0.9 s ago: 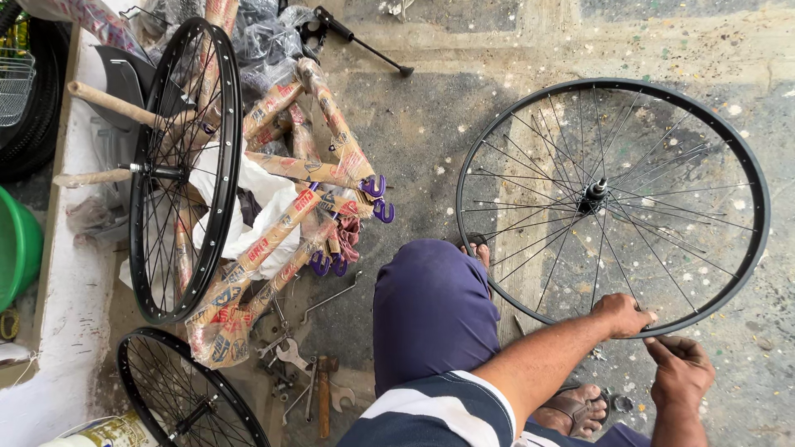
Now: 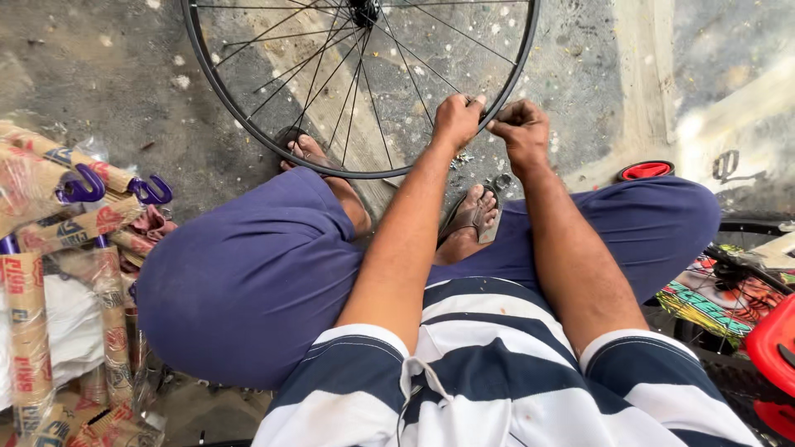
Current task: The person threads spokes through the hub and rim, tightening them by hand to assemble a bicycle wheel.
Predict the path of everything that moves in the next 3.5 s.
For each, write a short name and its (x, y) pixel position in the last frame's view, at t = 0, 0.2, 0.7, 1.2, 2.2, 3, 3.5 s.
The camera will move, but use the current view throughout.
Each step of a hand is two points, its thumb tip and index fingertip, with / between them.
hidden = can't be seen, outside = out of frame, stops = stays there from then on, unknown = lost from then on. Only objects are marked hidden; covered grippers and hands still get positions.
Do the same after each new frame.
black spoked bicycle wheel: (361, 37) (364, 45) (365, 51) outside (360, 59) (359, 48) (364, 59)
left hand: (490, 91)/(483, 104) (489, 91)/(481, 102) (491, 97)/(478, 108) (483, 110)/(481, 100) (464, 114)/(467, 116) (483, 104)/(474, 106) (441, 128)/(432, 125)
right hand: (488, 120)/(502, 113) (488, 122)/(504, 113) (489, 121)/(496, 112) (485, 114)/(489, 104) (466, 147)/(471, 159) (476, 132)/(474, 129) (479, 121)/(478, 116)

